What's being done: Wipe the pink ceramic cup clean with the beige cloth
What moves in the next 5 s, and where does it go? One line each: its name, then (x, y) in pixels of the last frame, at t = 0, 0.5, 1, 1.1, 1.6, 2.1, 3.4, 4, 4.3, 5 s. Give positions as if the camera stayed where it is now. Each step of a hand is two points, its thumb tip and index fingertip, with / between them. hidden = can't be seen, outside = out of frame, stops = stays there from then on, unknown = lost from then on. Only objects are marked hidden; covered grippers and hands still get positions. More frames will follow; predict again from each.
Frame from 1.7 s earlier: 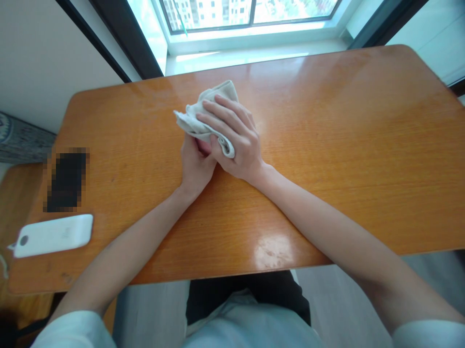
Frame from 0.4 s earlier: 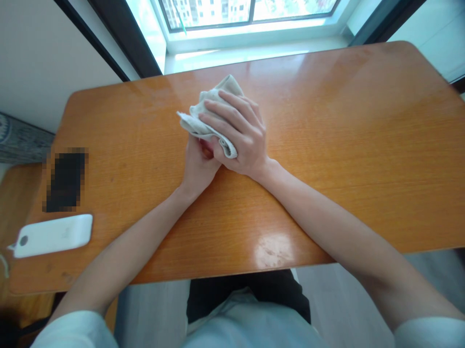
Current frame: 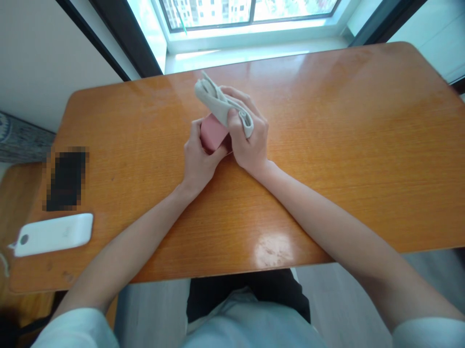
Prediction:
pink faceted ceramic cup: (215, 132) (213, 132) (207, 139) (212, 133) (210, 133) (206, 140) (200, 147) (216, 129) (222, 126) (202, 136)
beige cloth: (222, 103) (225, 108) (210, 110) (218, 105) (220, 109) (209, 110) (203, 119) (236, 109) (240, 98) (212, 108)
left hand: (232, 137)/(213, 129) (229, 141)/(209, 130) (227, 137)/(209, 131) (230, 139)/(210, 130) (228, 139)/(207, 131) (225, 135)/(210, 135) (219, 138)/(211, 142) (226, 140)/(204, 128) (235, 144)/(213, 124) (212, 133)/(203, 120)
right hand: (227, 114)/(214, 98) (230, 120)/(215, 104) (210, 131)/(195, 115) (227, 114)/(211, 102) (223, 120)/(212, 107) (210, 131)/(195, 114) (200, 145)/(184, 130) (246, 102)/(233, 121) (248, 104)/(233, 93) (209, 138)/(198, 110)

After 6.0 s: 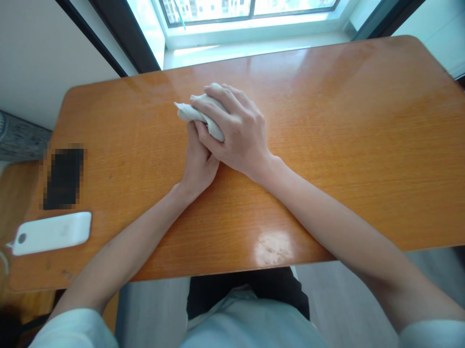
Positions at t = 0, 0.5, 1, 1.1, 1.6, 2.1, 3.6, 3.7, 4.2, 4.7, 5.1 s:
pink faceted ceramic cup: (213, 132) (219, 132) (224, 128) (221, 129) (223, 129) (224, 130) (222, 129) (221, 130) (207, 141) (224, 128) (220, 130)
beige cloth: (203, 112) (219, 97) (233, 101) (230, 100) (205, 115) (234, 105) (232, 101) (225, 96) (201, 112) (235, 103) (220, 95)
left hand: (235, 149)/(213, 116) (231, 139)/(211, 116) (226, 142)/(213, 118) stops
right hand: (201, 124)/(190, 103) (214, 90)/(222, 113) (232, 95)/(226, 113) (231, 89)/(223, 112) (199, 116)/(192, 117) (222, 95)/(226, 114) (234, 80)/(235, 114) (224, 81)/(224, 111) (197, 114)/(192, 116) (228, 81)/(237, 113) (217, 88)/(216, 113)

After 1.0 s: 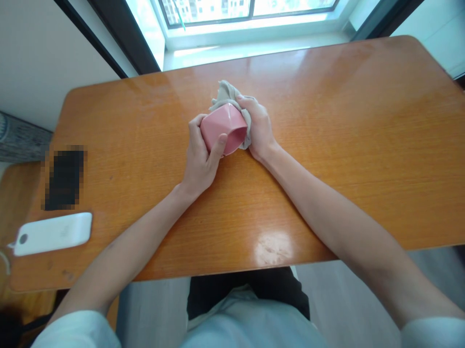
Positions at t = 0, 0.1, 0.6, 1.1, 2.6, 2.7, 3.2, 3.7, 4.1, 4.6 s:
pink faceted ceramic cup: (224, 130) (221, 130) (222, 131) (224, 131) (222, 130) (220, 131) (207, 142) (224, 130) (220, 131) (219, 133)
beige cloth: (232, 102) (229, 101) (205, 117) (234, 106) (231, 103) (225, 98) (201, 113) (234, 104) (219, 97) (215, 96)
right hand: (232, 96)/(226, 114) (230, 91)/(222, 113) (198, 117)/(192, 119) (221, 96)/(226, 115) (234, 82)/(235, 115) (224, 83)/(223, 112) (197, 115)/(192, 117) (227, 83)/(237, 114) (216, 90)/(216, 114) (209, 84)/(223, 115)

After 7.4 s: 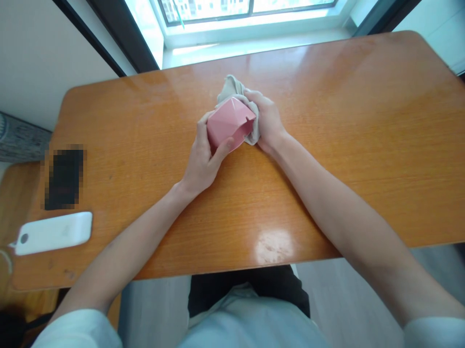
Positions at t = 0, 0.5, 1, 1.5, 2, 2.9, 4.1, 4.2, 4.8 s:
pink faceted ceramic cup: (230, 123) (213, 144) (224, 132) (230, 124) (228, 126) (226, 129) (232, 123) (232, 123) (213, 148)
beige cloth: (239, 98) (207, 114) (215, 94) (237, 96) (218, 110) (220, 93) (239, 96) (241, 97) (205, 112)
left hand: (232, 147)/(218, 115) (232, 151)/(221, 119) (235, 144)/(222, 117) (234, 150)/(219, 119) (229, 152)/(224, 131) (237, 143)/(220, 118) stops
right hand: (249, 71)/(238, 105) (200, 114)/(199, 129) (206, 86)/(224, 115) (246, 69)/(243, 104) (189, 135)/(189, 148) (213, 81)/(234, 109) unknown

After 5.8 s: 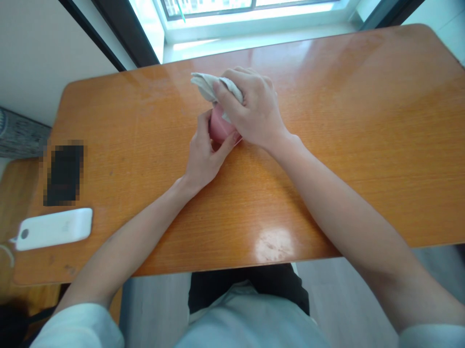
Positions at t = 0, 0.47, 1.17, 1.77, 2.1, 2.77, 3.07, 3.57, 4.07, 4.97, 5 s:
pink faceted ceramic cup: (223, 126) (227, 121) (232, 116) (232, 119) (232, 130) (208, 142) (211, 139) (225, 129) (226, 126) (218, 131) (220, 130)
beige cloth: (217, 89) (226, 82) (243, 89) (242, 86) (228, 87) (196, 109) (203, 105) (227, 90) (238, 91) (215, 94) (218, 92)
left hand: (241, 137)/(223, 115) (240, 136)/(222, 115) (238, 137)/(221, 118) (237, 146)/(221, 116) (247, 157)/(226, 115) (238, 141)/(215, 124) (240, 142)/(216, 120) (238, 138)/(219, 119) stops
right hand: (208, 84)/(228, 109) (220, 70)/(237, 101) (246, 68)/(246, 99) (249, 61)/(247, 99) (221, 76)/(239, 107) (192, 117)/(201, 127) (197, 111)/(210, 122) (222, 68)/(242, 107) (243, 68)/(243, 101) (211, 78)/(225, 112) (212, 73)/(229, 111)

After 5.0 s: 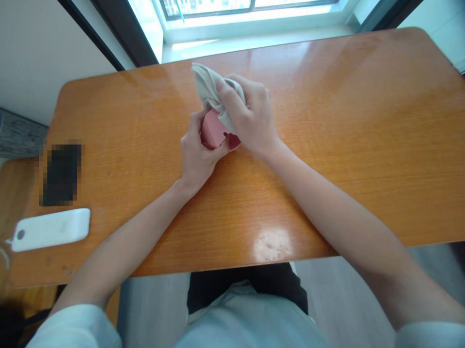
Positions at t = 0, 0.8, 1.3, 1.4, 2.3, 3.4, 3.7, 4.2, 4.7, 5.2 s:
pink faceted ceramic cup: (219, 130) (222, 125) (211, 134) (209, 136) (221, 124) (219, 123) (220, 122) (225, 127) (222, 134) (227, 127)
beige cloth: (217, 93) (236, 69) (197, 110) (201, 103) (236, 94) (232, 87) (236, 91) (225, 92) (217, 103) (232, 86)
left hand: (238, 137)/(216, 119) (237, 138)/(214, 122) (232, 129)/(209, 120) (237, 134)/(211, 120) (233, 135)/(213, 120) (235, 132)/(212, 117) (232, 133)/(211, 117) (235, 141)/(222, 125) (238, 123)/(223, 116) (229, 137)/(225, 113)
right hand: (211, 74)/(228, 111) (243, 55)/(237, 98) (197, 112)/(190, 117) (199, 104)/(195, 114) (255, 71)/(243, 107) (245, 67)/(238, 105) (255, 72)/(240, 106) (226, 89)/(225, 104) (218, 100)/(211, 103) (243, 73)/(232, 101)

